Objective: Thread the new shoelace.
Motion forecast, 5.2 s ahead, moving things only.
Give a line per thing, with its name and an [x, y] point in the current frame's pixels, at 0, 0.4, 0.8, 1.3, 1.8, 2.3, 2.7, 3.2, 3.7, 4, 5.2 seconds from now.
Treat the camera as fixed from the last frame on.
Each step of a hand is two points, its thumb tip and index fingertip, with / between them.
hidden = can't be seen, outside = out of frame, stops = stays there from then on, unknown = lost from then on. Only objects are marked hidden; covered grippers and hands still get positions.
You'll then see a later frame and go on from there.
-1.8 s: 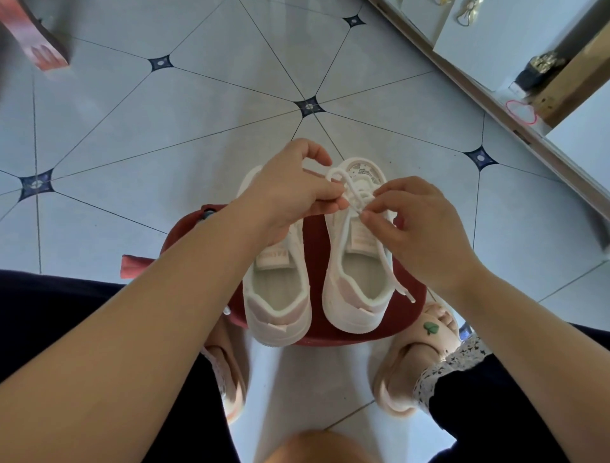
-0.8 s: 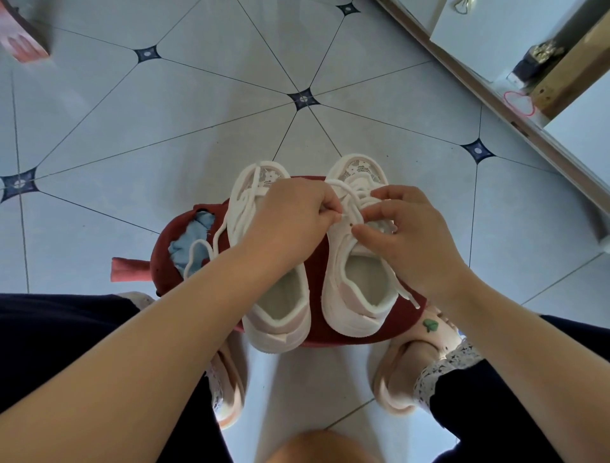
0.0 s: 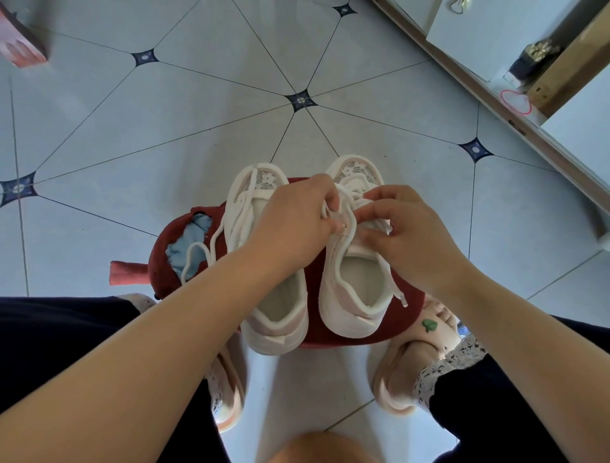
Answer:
white shoelace: [350, 200] [352, 200] [350, 200] [349, 206] [364, 207] [363, 213] [363, 212] [367, 208] [365, 213] [359, 207] [362, 212]
left hand: [346, 223]/[338, 212] [343, 219]/[345, 219] [338, 215]/[347, 214] [334, 218]/[340, 214] [336, 219]/[343, 184] [335, 218]/[340, 190] [342, 211]/[344, 203] [349, 186]/[354, 183] [344, 192]/[351, 190] [334, 190]/[341, 189] [315, 181]/[329, 181]
right hand: [355, 229]/[343, 216] [352, 227]/[344, 216] [349, 227]/[340, 216] [342, 228]/[341, 221] [398, 193]/[397, 193] [388, 208]/[387, 208] [399, 202]/[389, 194] [389, 193]/[392, 194] [391, 208]/[390, 201] [371, 204]/[375, 202] [425, 210]/[398, 195]

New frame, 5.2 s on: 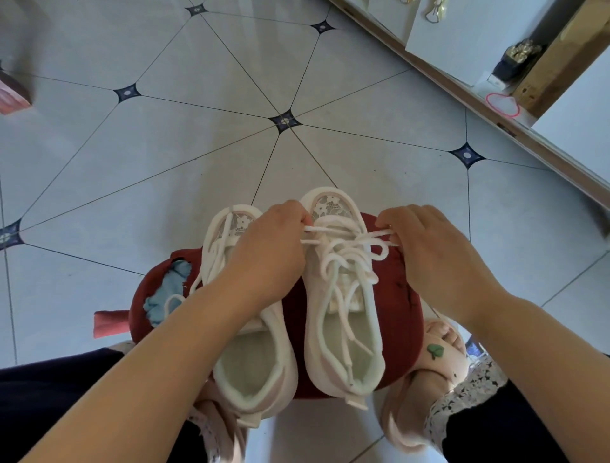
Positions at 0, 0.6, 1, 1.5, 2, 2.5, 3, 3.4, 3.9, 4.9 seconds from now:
white and pink sneaker: [340, 290] [337, 291] [339, 292] [336, 293] [337, 294] [341, 294] [337, 297] [336, 299] [338, 299] [333, 303]
white shoelace: [345, 251] [341, 251] [340, 252] [336, 250] [337, 252] [344, 257] [339, 263] [335, 266] [340, 264] [327, 261]
left hand: [292, 222]/[306, 221] [304, 213]/[315, 219] [300, 225]/[300, 236] [312, 214]/[315, 217] [294, 224]/[283, 243] [329, 213]/[337, 214] [312, 222]/[314, 232] [309, 233]/[315, 247] [337, 227]/[326, 236] [299, 227]/[306, 214]
right hand: [413, 243]/[383, 228] [369, 237]/[360, 238] [388, 238]/[375, 236] [365, 232]/[354, 229] [364, 237]/[353, 239] [353, 243]/[333, 236] [364, 248]/[343, 245] [360, 253]/[340, 248] [341, 226]/[346, 247] [326, 230]/[320, 235]

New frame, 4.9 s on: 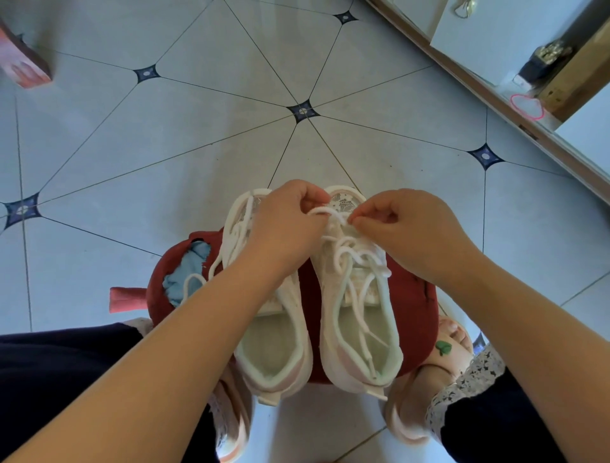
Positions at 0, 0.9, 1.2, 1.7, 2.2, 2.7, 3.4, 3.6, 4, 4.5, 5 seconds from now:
white shoelace: [351, 247] [352, 249] [347, 251] [351, 253] [362, 252] [366, 249] [354, 257] [355, 254] [361, 255] [352, 256] [351, 254]
left hand: [325, 212]/[333, 199] [338, 225]/[337, 213] [340, 228]/[342, 222] [323, 218]/[337, 214] [340, 227]/[348, 216] [337, 218]/[343, 214] [356, 237]/[345, 210] [355, 241]/[347, 214] [347, 237]/[350, 219] [336, 239]/[341, 221] [340, 232]/[336, 215]
right hand: [351, 217]/[346, 221] [362, 230]/[346, 245] [353, 243]/[356, 259] [346, 245]/[355, 250] [348, 239]/[352, 248] [359, 236]/[350, 242] [332, 228]/[336, 248] [342, 235]/[339, 246] [360, 250]/[364, 245] [348, 247]/[370, 255] [353, 222]/[360, 243]

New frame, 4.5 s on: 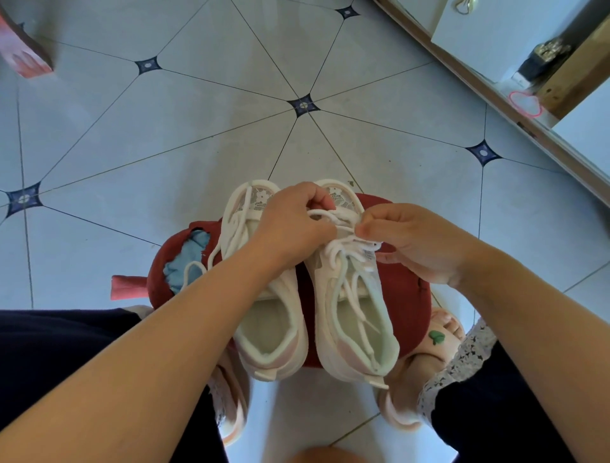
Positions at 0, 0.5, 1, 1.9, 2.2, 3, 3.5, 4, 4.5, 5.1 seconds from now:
white and pink sneaker: [350, 282] [349, 281] [349, 282] [347, 281] [349, 280] [358, 277] stops
white shoelace: [348, 242] [348, 241] [346, 242] [342, 244] [349, 241] [361, 233] [369, 233] [363, 233] [364, 242] [360, 242]
left hand: [333, 226]/[338, 209] [337, 220]/[333, 204] [333, 227]/[333, 206] [320, 197]/[320, 210] [311, 188]/[315, 200] [346, 205]/[337, 195] [351, 234]/[348, 213] [337, 197]/[343, 189] [357, 227]/[356, 227] [351, 231]/[355, 226]
right hand: [344, 234]/[366, 241] [349, 210]/[356, 230] [335, 219]/[355, 234] [351, 240]/[352, 235] [370, 216]/[366, 216] [367, 214]/[366, 215] [412, 203]/[416, 205] [386, 211]/[388, 204] [377, 238]/[373, 239] [361, 241]/[370, 243]

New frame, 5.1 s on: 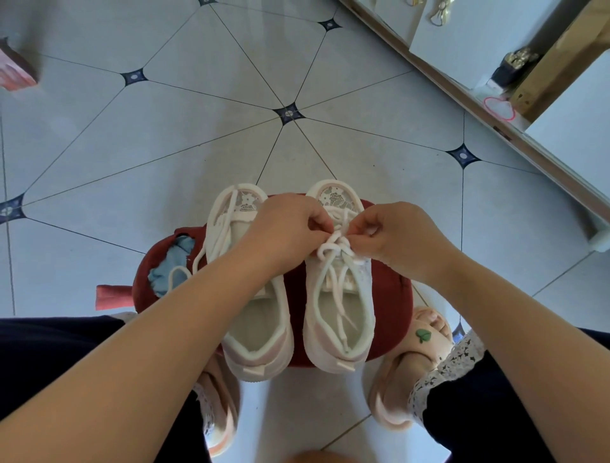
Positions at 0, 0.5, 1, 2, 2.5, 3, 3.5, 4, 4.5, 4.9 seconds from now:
white and pink sneaker: [339, 275] [339, 278] [339, 277] [339, 274] [338, 276] [338, 274] [334, 272] [331, 265] stops
white shoelace: [339, 242] [340, 246] [344, 239] [342, 231] [339, 234] [338, 232] [335, 236] [335, 230] stops
left hand: [330, 231]/[334, 227] [336, 233]/[336, 234] [326, 228]/[323, 232] [316, 215]/[324, 213] [307, 217]/[312, 220] [306, 211]/[316, 221] [328, 224]/[323, 231] [328, 211]/[315, 226] [307, 209]/[304, 222] [319, 199]/[314, 210]
right hand: [340, 241]/[348, 242] [348, 225]/[343, 217] [356, 240]/[355, 235] [367, 218]/[367, 221] [377, 225]/[369, 223] [358, 221]/[358, 224] [340, 236]/[351, 243] [342, 228]/[357, 241] [372, 217]/[377, 235] [348, 220]/[348, 231]

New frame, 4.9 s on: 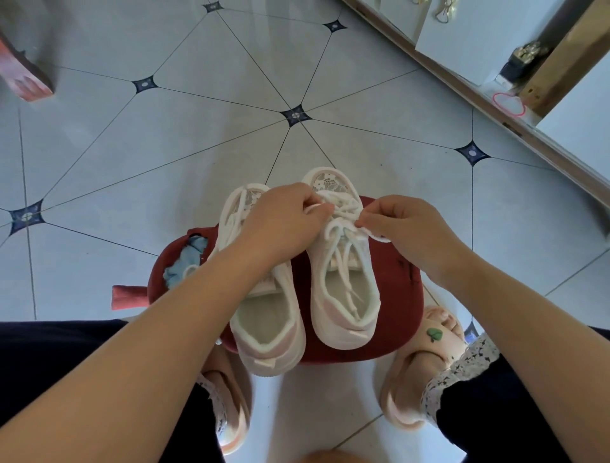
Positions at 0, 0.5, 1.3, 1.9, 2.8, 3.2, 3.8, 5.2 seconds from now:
left hand: [327, 197]/[323, 208] [298, 213]/[305, 218] [295, 202]/[298, 213] [332, 211]/[333, 212] [303, 208]/[312, 207] [307, 204]/[307, 214] [291, 207]/[300, 206] [304, 210]/[313, 217]
right hand: [357, 217]/[357, 228] [401, 203]/[405, 210] [387, 204]/[387, 212] [355, 217]/[352, 215] [378, 228]/[379, 231] [371, 214]/[369, 217] [392, 205]/[383, 214] [375, 211]/[373, 219]

